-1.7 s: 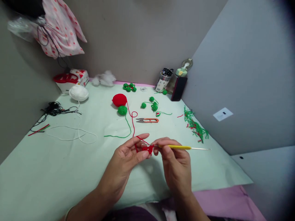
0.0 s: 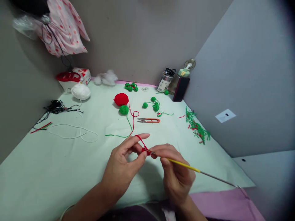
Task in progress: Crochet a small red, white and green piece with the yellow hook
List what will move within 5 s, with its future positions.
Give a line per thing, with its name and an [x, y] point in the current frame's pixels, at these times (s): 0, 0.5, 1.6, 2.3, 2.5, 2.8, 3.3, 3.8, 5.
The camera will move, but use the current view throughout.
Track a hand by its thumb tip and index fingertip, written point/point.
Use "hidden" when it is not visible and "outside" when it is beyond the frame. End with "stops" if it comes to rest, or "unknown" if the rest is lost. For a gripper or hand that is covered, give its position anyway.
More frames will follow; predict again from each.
yellow crochet hook: [185, 165] [178, 151] [186, 153] [181, 148] [176, 144] [180, 162] [176, 153] [166, 123] [155, 128]
small red crochet piece: [147, 152] [146, 153] [145, 155] [145, 157] [145, 160] [150, 153] [150, 141] [147, 118] [139, 124]
red yarn strand: [133, 127] [133, 127] [143, 125] [143, 126] [144, 126] [145, 126] [139, 117] [131, 108] [135, 113]
left hand: [148, 150]/[150, 136] [148, 151]/[149, 137] [147, 148]/[146, 133] [152, 157]/[154, 136] [152, 158]/[158, 142] [153, 153]/[150, 133] [156, 138]/[153, 117] [152, 122]/[149, 118] [139, 119]/[138, 126]
right hand: [161, 156]/[154, 156] [162, 149]/[156, 151] [170, 150]/[164, 150] [170, 147]/[163, 149] [170, 143]/[164, 148] [157, 153]/[153, 150] [150, 145]/[149, 140] [148, 116]/[150, 115] [139, 125]/[143, 125]

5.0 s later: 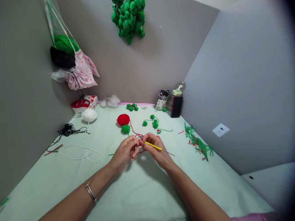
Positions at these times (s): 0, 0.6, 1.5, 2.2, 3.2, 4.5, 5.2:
yellow crochet hook: [154, 146] [152, 150] [141, 160] [136, 156] [134, 156] hidden hidden
left hand: [140, 138]/[139, 145] [142, 142]/[139, 148] [145, 148]/[140, 147] [141, 144]/[138, 144] [140, 141]/[141, 146] [140, 146]/[139, 147] [142, 146]/[138, 147]
right hand: [140, 144]/[144, 143] [146, 142]/[145, 143] [143, 144]/[136, 137] [141, 143]/[140, 145] [140, 144]/[137, 146] [140, 144]/[140, 146] [139, 146]/[139, 146]

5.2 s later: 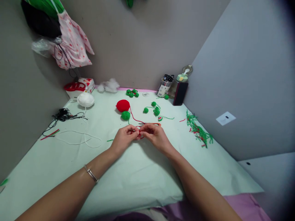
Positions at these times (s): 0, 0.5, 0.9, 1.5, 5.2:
orange thread snips: [152, 123] [152, 123] [152, 123] [152, 123] [144, 126]
right hand: [139, 133]/[139, 132] [141, 131]/[139, 131] [143, 129]/[140, 132] [141, 131]/[140, 132] [145, 127]/[144, 133]

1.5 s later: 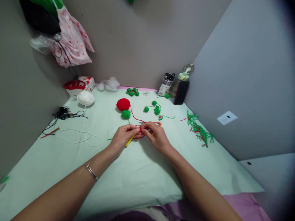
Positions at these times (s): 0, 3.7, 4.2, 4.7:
orange thread snips: [155, 123] [145, 125] [142, 128] hidden
right hand: [141, 130]/[141, 131] [146, 126]/[145, 132] [143, 127]/[143, 135] [145, 127]/[141, 125]

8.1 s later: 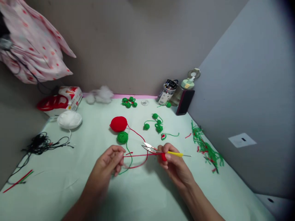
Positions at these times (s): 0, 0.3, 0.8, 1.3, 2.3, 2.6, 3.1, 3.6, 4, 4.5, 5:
yellow crochet hook: [175, 154] [202, 163] [208, 195] [197, 188] [181, 169] [180, 176] [159, 167] [153, 162] [152, 169] [164, 156] [164, 159]
small red crochet piece: [164, 157] [189, 164] [170, 187] [163, 177] [162, 169] [158, 180] [144, 188] [140, 184] [138, 185] [154, 174] [153, 179]
white yarn strand: [69, 183] [69, 183] [69, 183] [69, 183] [71, 177] [76, 173] [129, 165] [135, 168] [135, 173] [99, 151] [96, 143]
red yarn strand: [136, 155] [118, 162] [113, 154] stops
left hand: [125, 149]/[123, 153] [84, 151]/[84, 150] [117, 198]/[138, 140] [153, 165]/[155, 169] [66, 176]/[67, 179] [75, 174]/[75, 178] [122, 164]/[122, 173] [127, 166]/[127, 176] [133, 171]/[133, 180] [101, 153]/[106, 135] [142, 154]/[147, 165]
right hand: [164, 153]/[166, 154] [190, 162]/[190, 161] [171, 186]/[173, 183] [164, 173]/[167, 174] [163, 166]/[166, 168] [160, 174]/[159, 175] [138, 179]/[138, 174] [135, 172]/[136, 170] [136, 175]/[134, 180] [149, 163]/[150, 166] [148, 165]/[148, 168]

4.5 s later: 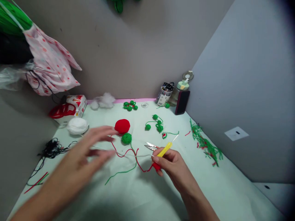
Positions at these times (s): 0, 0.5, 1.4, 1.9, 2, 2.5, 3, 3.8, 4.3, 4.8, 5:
yellow crochet hook: [164, 150] [164, 152] [176, 201] [190, 174] [186, 165] [190, 179] [186, 165] [189, 153] [179, 167] [176, 169] [180, 167]
small red crochet piece: [157, 166] [156, 169] [157, 162] [159, 165] [159, 164] [156, 167] [155, 161] [152, 163] [154, 159] stops
white yarn strand: [108, 149] [108, 141] [113, 153] [115, 154] [115, 154] [115, 154] [115, 154] [115, 156] stops
left hand: [111, 150]/[113, 136] [145, 149]/[151, 158] [156, 155]/[157, 143] [161, 159]/[159, 143] [161, 160]/[158, 143] [160, 156]/[160, 144] [157, 155]/[154, 141] [156, 155]/[157, 144] [160, 158]/[157, 143] [158, 155]/[156, 141] [155, 150]/[157, 141]
right hand: [152, 156]/[153, 160] [151, 158]/[152, 162] [161, 166]/[153, 162] [164, 161]/[162, 161] [162, 159]/[162, 158] [162, 162]/[158, 159] [164, 157]/[158, 156] [174, 151]/[169, 151] [156, 160]/[156, 159] [155, 163]/[158, 161] [157, 160]/[161, 160]

